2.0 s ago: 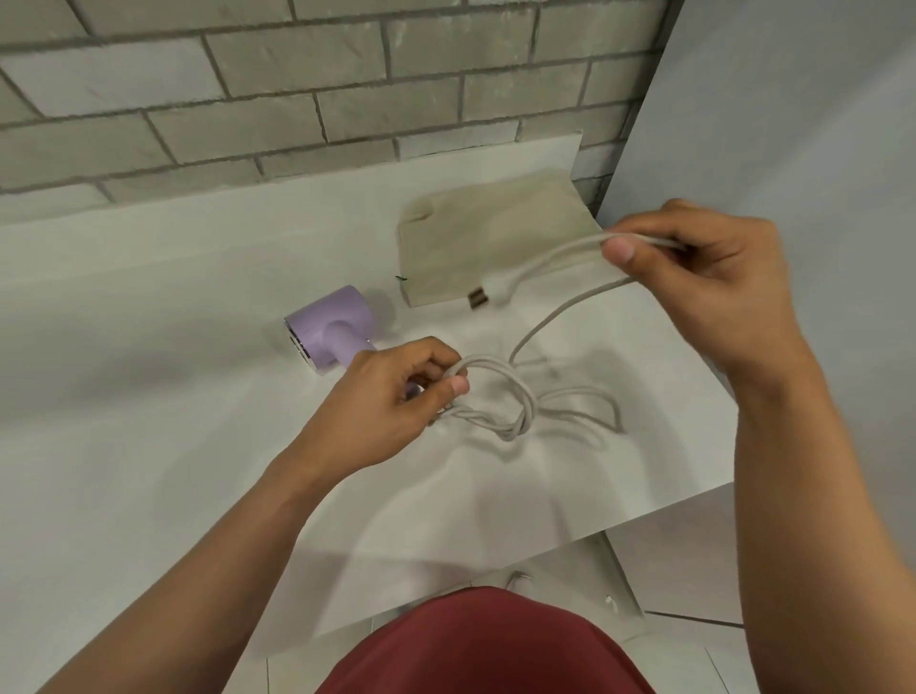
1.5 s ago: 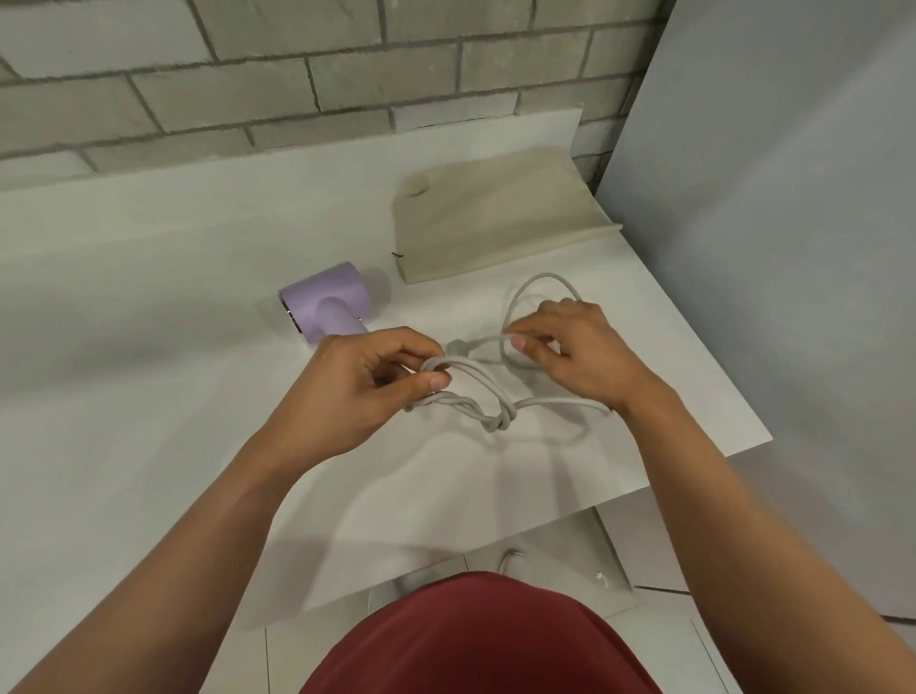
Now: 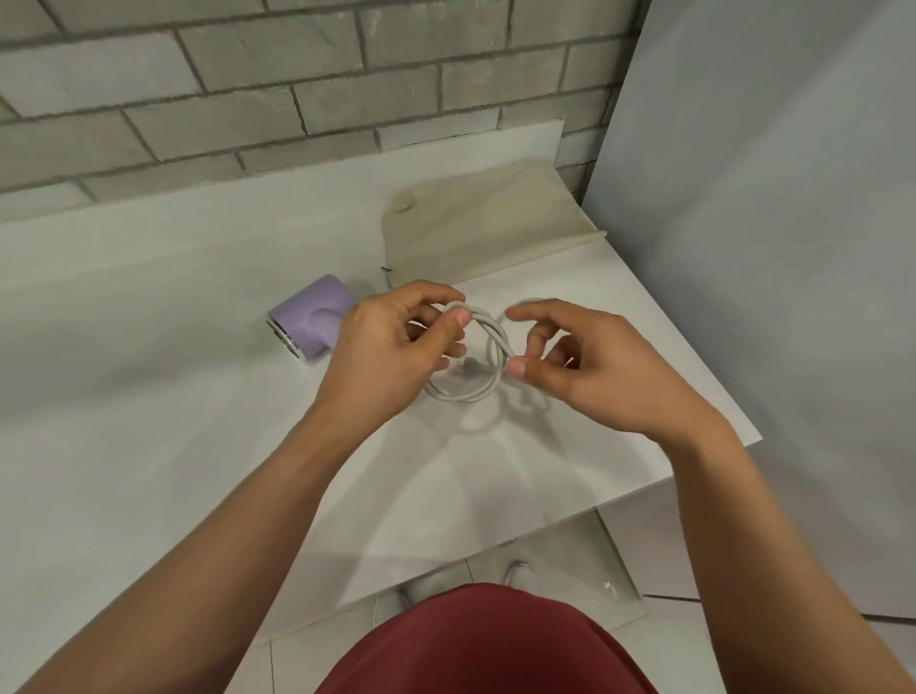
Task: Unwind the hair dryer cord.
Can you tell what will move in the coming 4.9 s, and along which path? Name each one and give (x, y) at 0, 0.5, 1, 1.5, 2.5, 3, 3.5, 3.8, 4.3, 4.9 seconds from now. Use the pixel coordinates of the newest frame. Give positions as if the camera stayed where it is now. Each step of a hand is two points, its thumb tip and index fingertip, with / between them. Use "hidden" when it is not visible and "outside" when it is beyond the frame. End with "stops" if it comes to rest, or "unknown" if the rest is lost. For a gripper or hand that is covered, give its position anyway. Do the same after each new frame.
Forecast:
grey power cord with plug: (475, 355) (488, 358) (475, 343) (473, 345) (468, 322) (467, 329) (461, 323) (458, 334) stops
left hand: (459, 311)/(462, 304) (470, 343)/(475, 320) (449, 265)/(463, 303) (462, 302)/(483, 290) (440, 232)/(430, 236) (448, 279)/(470, 224) (402, 216)/(401, 225) (449, 292)/(475, 237) (368, 214)/(370, 227) (458, 287)/(470, 261)
right hand: (504, 363)/(503, 315) (503, 352)/(496, 351) (489, 337)/(484, 341) (488, 333)/(483, 336) (488, 309)/(480, 305) (486, 314)/(475, 312) (490, 298)/(481, 303) (482, 306)/(477, 317) (488, 299)/(478, 301) (487, 303)/(479, 310)

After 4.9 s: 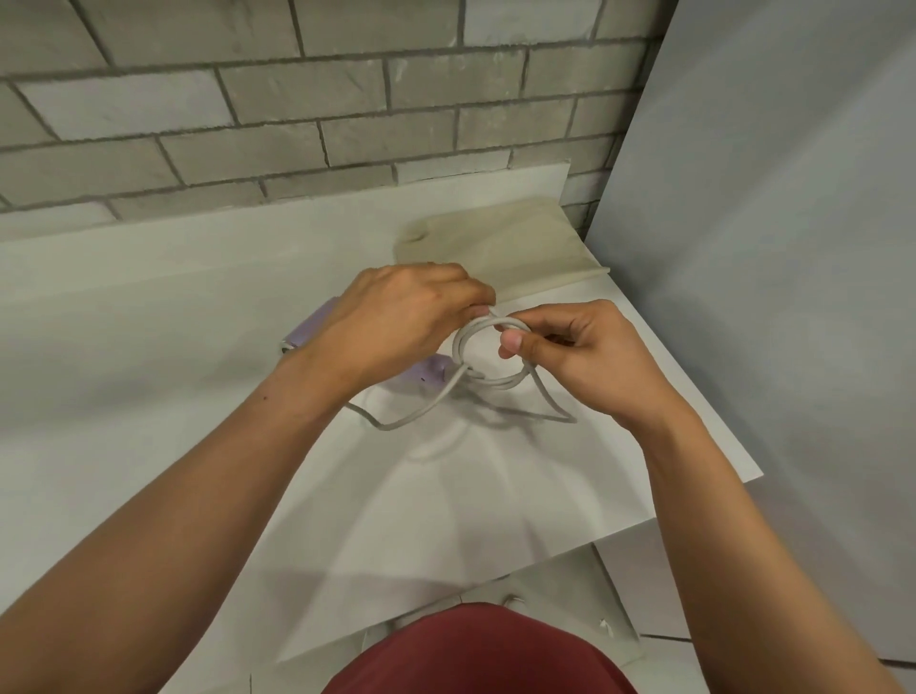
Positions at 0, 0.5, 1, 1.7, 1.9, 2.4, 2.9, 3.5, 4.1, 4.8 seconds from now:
purple hair dryer: (426, 371) (426, 371) (426, 371) (426, 371) (426, 371) (426, 371) (426, 371) (426, 371) (426, 371) (261, 339)
grey power cord with plug: (477, 361) (468, 363) (474, 366) (478, 360) (480, 348) (473, 358) (471, 356) (486, 349) (486, 365) (454, 358)
left hand: (479, 318)/(491, 294) (388, 284)/(396, 248) (444, 266)/(444, 259) (452, 273)/(462, 266) (406, 239)/(420, 234) (455, 282)/(472, 208) (408, 229)/(415, 234) (296, 309)/(313, 321) (391, 418)/(400, 429) (415, 380)/(399, 341)
right hand: (506, 334)/(498, 340) (500, 334)/(492, 338) (507, 329)/(499, 327) (509, 321)/(501, 318) (513, 311)/(501, 303) (494, 320)/(484, 311) (502, 312)/(490, 300) (524, 295)/(509, 294) (515, 307)/(505, 294) (473, 330)/(475, 328)

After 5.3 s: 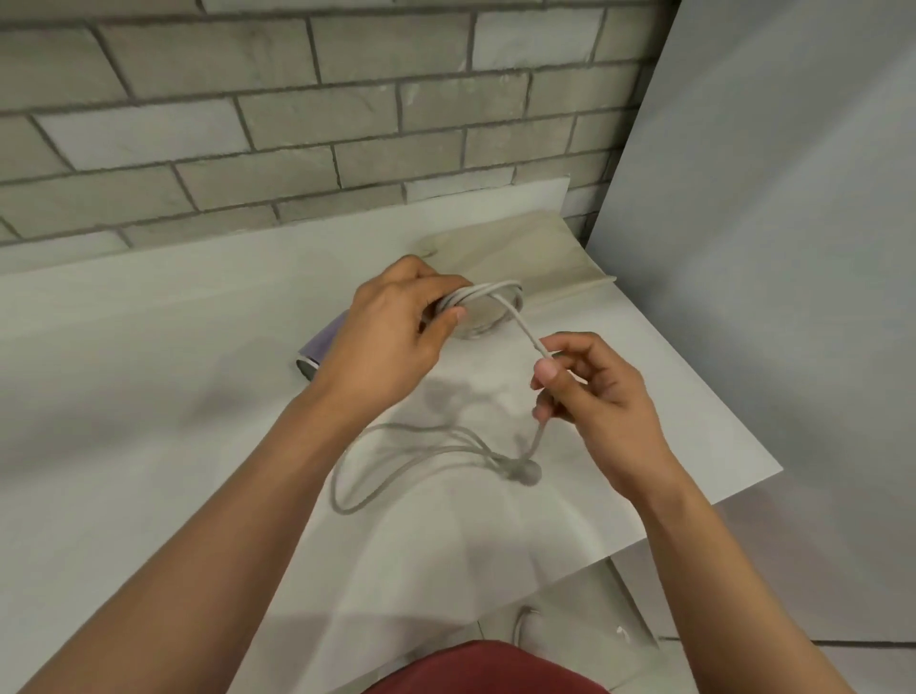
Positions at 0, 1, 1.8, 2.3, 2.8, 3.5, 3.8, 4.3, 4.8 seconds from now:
purple hair dryer: (325, 343) hidden (470, 381) stops
grey power cord with plug: (499, 315) (497, 373) (503, 404) (501, 398) (513, 400) (526, 407) (531, 397) (521, 403) (533, 402)
left hand: (456, 305)/(470, 285) (489, 321)/(483, 345) (510, 337)/(509, 346) (411, 280)/(427, 289) (515, 326)/(497, 329) (482, 343)/(488, 270) (529, 314)/(496, 319) (414, 309)/(402, 293) (496, 312)/(475, 323)
right hand: (543, 357)/(538, 349) (516, 335)/(518, 338) (518, 362)/(513, 358) (524, 357)/(518, 355) (537, 351)/(529, 350) (533, 355)/(523, 347) (538, 349)/(528, 339) (530, 342)/(521, 346) (539, 342)/(529, 345)

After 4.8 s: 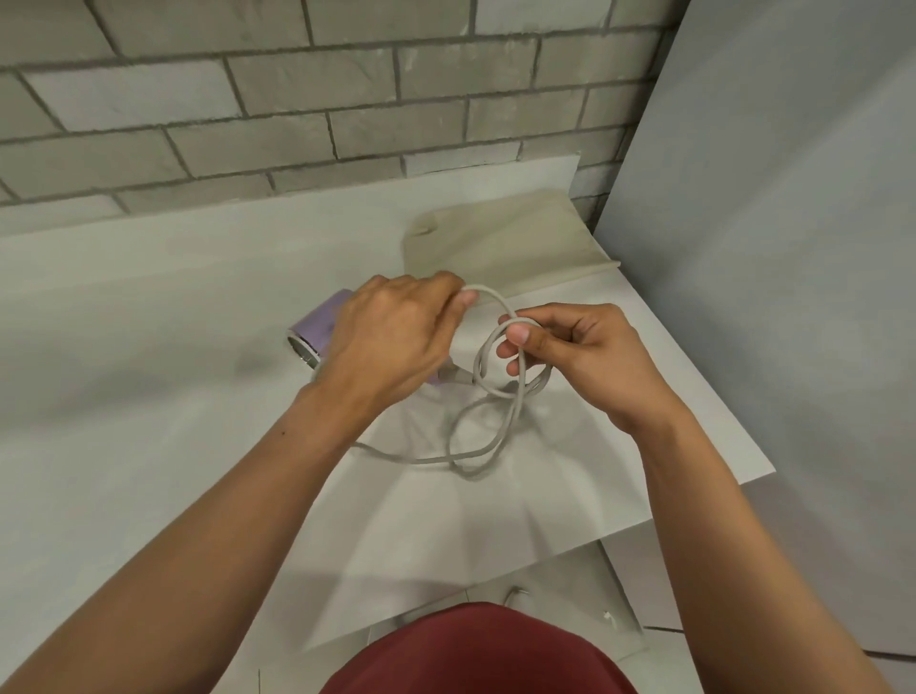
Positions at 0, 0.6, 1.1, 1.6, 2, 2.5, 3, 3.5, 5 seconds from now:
grey power cord with plug: (502, 386) (509, 379) (512, 374) (509, 384) (516, 362) (506, 373) (503, 372) (503, 384) (522, 392)
left hand: (467, 290)/(448, 302) (428, 296)/(437, 238) (451, 264)/(442, 279) (469, 326)/(476, 274) (444, 246)/(440, 262) (481, 308)/(488, 272) (421, 222)/(424, 230) (473, 301)/(468, 294) (508, 399)/(500, 384)
right hand: (513, 325)/(503, 327) (511, 329)/(502, 324) (519, 323)/(509, 319) (507, 324)/(494, 318) (525, 302)/(513, 306) (506, 309)/(495, 311) (509, 309)/(498, 312) (506, 322)/(493, 316) (538, 319)/(528, 310)

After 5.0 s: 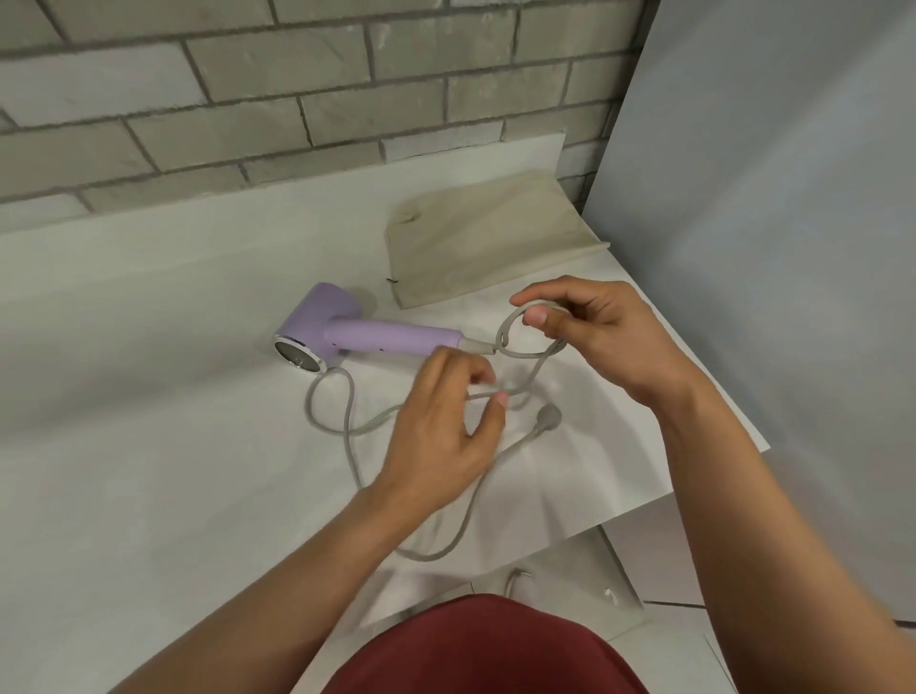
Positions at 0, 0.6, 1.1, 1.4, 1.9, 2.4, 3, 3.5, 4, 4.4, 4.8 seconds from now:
grey power cord with plug: (514, 384) (515, 352) (484, 326) (483, 327) (487, 339) (479, 348) (474, 348) (464, 341) (465, 352) stops
left hand: (499, 391)/(491, 377) (500, 302)/(509, 292) (459, 299)/(475, 247) (472, 317)/(480, 247) (501, 319)/(484, 283) (460, 275)/(462, 288) (459, 296)/(485, 252) (423, 218)/(437, 224) (431, 240)/(426, 221) (454, 263)/(430, 265) (384, 244)/(383, 282)
right hand: (527, 308)/(516, 299) (530, 301)/(548, 270) (525, 305)/(522, 305) (511, 306)/(517, 298) (498, 310)/(518, 314) (487, 315)/(495, 304) (495, 305)/(485, 316) (486, 299)/(471, 298) (474, 303)/(459, 305) (470, 307)/(457, 318) (474, 310)/(460, 311)

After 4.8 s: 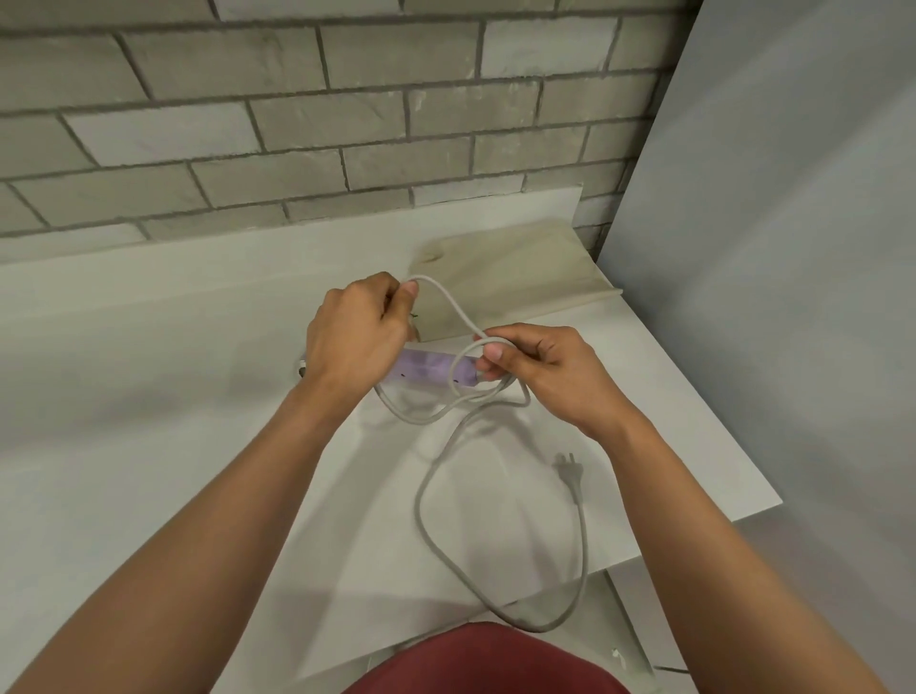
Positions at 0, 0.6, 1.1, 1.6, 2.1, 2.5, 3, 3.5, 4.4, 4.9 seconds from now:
grey power cord with plug: (479, 391) (482, 382) (479, 385) (479, 387) (482, 389) (484, 391) (479, 378) (486, 374) stops
left hand: (409, 282)/(406, 315) (458, 291)/(456, 295) (380, 279)/(395, 286) (454, 331)/(466, 322) (417, 269)/(427, 278) (458, 296)/(452, 266) (333, 279)/(315, 258) (430, 285)/(436, 290) (405, 277)/(415, 270) (472, 347)/(462, 315)

